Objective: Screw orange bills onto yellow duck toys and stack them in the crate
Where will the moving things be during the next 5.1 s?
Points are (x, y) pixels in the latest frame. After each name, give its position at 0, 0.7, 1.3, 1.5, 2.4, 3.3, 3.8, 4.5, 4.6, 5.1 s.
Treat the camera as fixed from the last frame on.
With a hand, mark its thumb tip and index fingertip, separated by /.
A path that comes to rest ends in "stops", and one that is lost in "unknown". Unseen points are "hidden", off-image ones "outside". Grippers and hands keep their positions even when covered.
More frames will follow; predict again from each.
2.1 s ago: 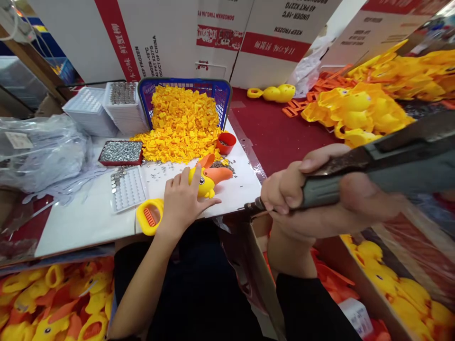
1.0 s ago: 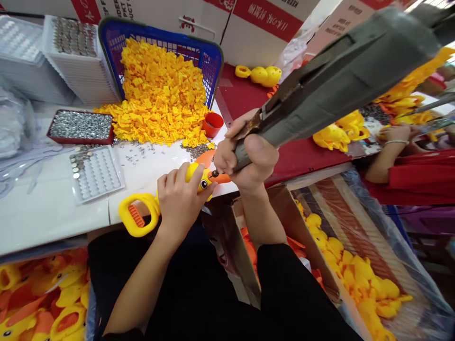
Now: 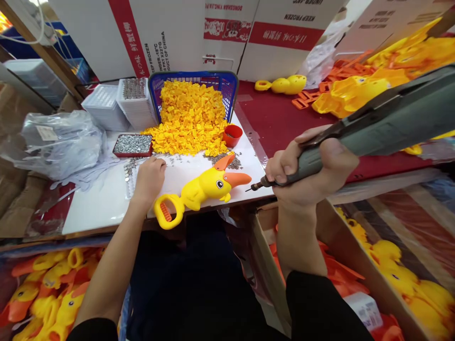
yellow duck toy with orange bill: (205, 187) (205, 187) (205, 187) (205, 187) (205, 187) (215, 184) (217, 190) (216, 186) (215, 186) (213, 189)
gray electric screwdriver: (370, 131) (343, 128) (348, 116) (360, 111) (399, 160) (398, 128) (330, 88) (277, 101) (276, 98) (319, 88)
left hand: (164, 165)/(168, 169) (157, 169)/(162, 163) (158, 167)/(165, 163) (159, 166)/(163, 164) (231, 205)/(218, 203) (237, 187)/(215, 158) (235, 187)/(221, 171) (233, 184)/(211, 161) (232, 183)/(211, 161) (225, 196)/(216, 170)
right hand: (327, 134)/(302, 143) (321, 119)/(298, 132) (324, 116)/(299, 128) (321, 113)/(299, 125) (404, 134)/(355, 154) (362, 122)/(321, 134) (277, 100)/(256, 124) (230, 134)/(227, 137) (228, 131)/(226, 134) (274, 105)/(258, 115)

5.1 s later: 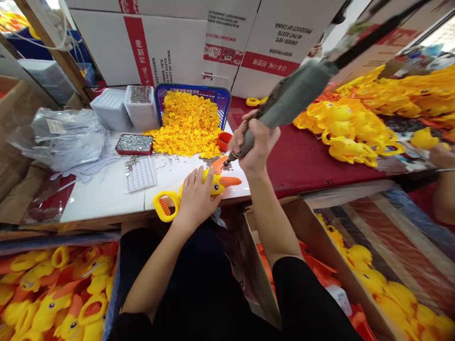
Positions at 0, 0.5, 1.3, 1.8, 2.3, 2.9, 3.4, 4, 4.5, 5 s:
yellow duck toy with orange bill: (208, 185) (197, 180) (200, 171) (200, 171) (200, 171) (200, 171) (200, 171) (207, 178) stops
gray electric screwdriver: (284, 104) (349, 127) (327, 137) (325, 135) (305, 155) (309, 169) (317, 156) (292, 111) (272, 110) (258, 111)
left hand: (217, 192)/(211, 168) (195, 198)/(211, 183) (162, 166)/(162, 167) (162, 165)/(163, 165) (231, 208)/(233, 206) (233, 210)/(239, 208) (229, 207)/(221, 174) (219, 184)/(208, 164) stops
right hand: (256, 113)/(246, 120) (306, 132)/(294, 138) (302, 137)/(293, 139) (300, 136)/(291, 138) (310, 152)/(285, 153) (327, 169)/(300, 161) (304, 151)/(287, 153) (253, 122)/(247, 133) (236, 125)/(236, 136) (229, 131)/(227, 134)

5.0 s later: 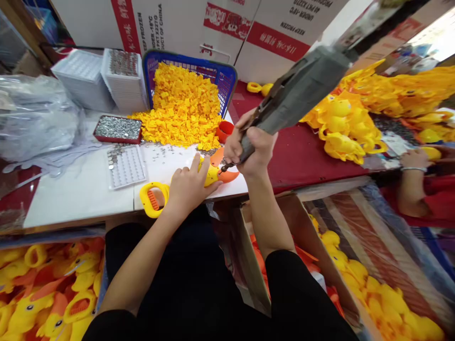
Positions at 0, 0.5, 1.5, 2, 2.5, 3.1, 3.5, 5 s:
yellow duck toy with orange bill: (205, 174) (197, 176) (197, 176) (197, 176) (197, 176) (207, 178) (206, 177) (170, 257)
gray electric screwdriver: (293, 97) (360, 132) (393, 125) (422, 154) (390, 174) (365, 91) (329, 89) (388, 126)
left hand: (219, 181)/(208, 158) (152, 155)/(153, 158) (150, 157)/(142, 142) (218, 201)/(222, 178) (220, 201)/(223, 181) (221, 180)/(215, 165) (220, 180)/(216, 167) (161, 274)/(162, 234)
right hand: (250, 124)/(240, 125) (318, 132)/(307, 135) (328, 123)/(305, 129) (387, 131)/(331, 149) (395, 157)/(317, 157) (303, 99)/(272, 118) (284, 102)/(260, 120) (322, 138)/(354, 123)

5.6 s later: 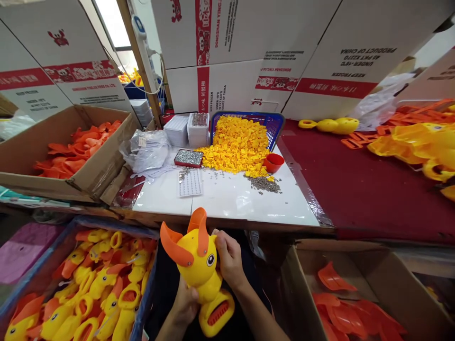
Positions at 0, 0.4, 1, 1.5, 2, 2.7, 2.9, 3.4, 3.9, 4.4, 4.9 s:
yellow duck toy with orange bill: (200, 266) (148, 264) (131, 272) (90, 280) (136, 263) (152, 241) (170, 231) (194, 227) (203, 231) (213, 235) (214, 238)
white plastic strip with round end: hidden hidden hidden hidden hidden (212, 206) (248, 202) (249, 206) (262, 211) (271, 215) (265, 245)
left hand: (190, 288)/(198, 259) (165, 276)/(167, 257) (153, 278)/(150, 262) (105, 282)/(105, 261) (134, 268)/(143, 254) (167, 248)/(160, 236) (186, 239)/(177, 229) (204, 244)/(190, 223) unknown
right hand: (218, 234)/(218, 252) (197, 241)/(188, 257) (173, 259)/(180, 277) (149, 216)/(145, 211) (160, 212)/(159, 205) (223, 221)/(215, 212) (255, 216)/(246, 209) (252, 225)/(244, 215) (266, 227)/(258, 219) (279, 228)/(273, 225) (245, 240)/(242, 242)

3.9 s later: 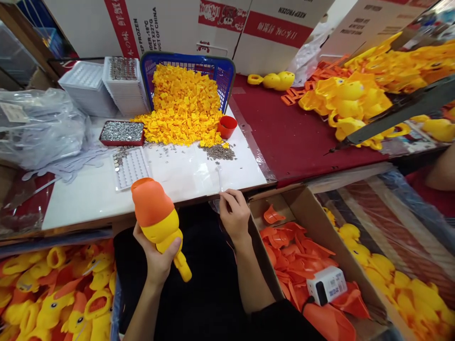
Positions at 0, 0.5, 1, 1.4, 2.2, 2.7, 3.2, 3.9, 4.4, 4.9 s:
yellow duck toy with orange bill: (161, 221) (173, 221) (176, 222) (178, 230) (182, 226) (187, 224) (189, 221) (186, 228) (180, 234) (190, 232)
white plastic strip with round end: (220, 181) (229, 183) (225, 219) (217, 229) (195, 262) (205, 243) (178, 250) (178, 241) (175, 240) (180, 248)
right hand: (224, 196)/(217, 191) (236, 193)/(231, 191) (205, 220)/(203, 222) (198, 224)/(189, 224) (193, 235)/(178, 228) (194, 230)/(187, 230) (192, 229)/(193, 231) (185, 224)/(192, 208) (178, 229)/(186, 208) (194, 230)/(211, 193)

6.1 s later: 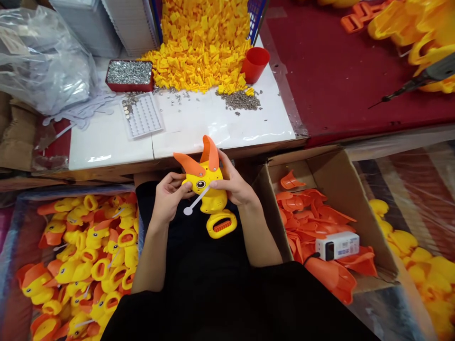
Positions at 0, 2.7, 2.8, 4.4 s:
left hand: (193, 182)/(184, 179) (138, 255)/(136, 259) (137, 255)/(136, 258) (169, 142)/(165, 151)
right hand: (209, 184)/(208, 147) (188, 151)/(181, 145) (188, 151)/(181, 145) (293, 12)/(302, 4)

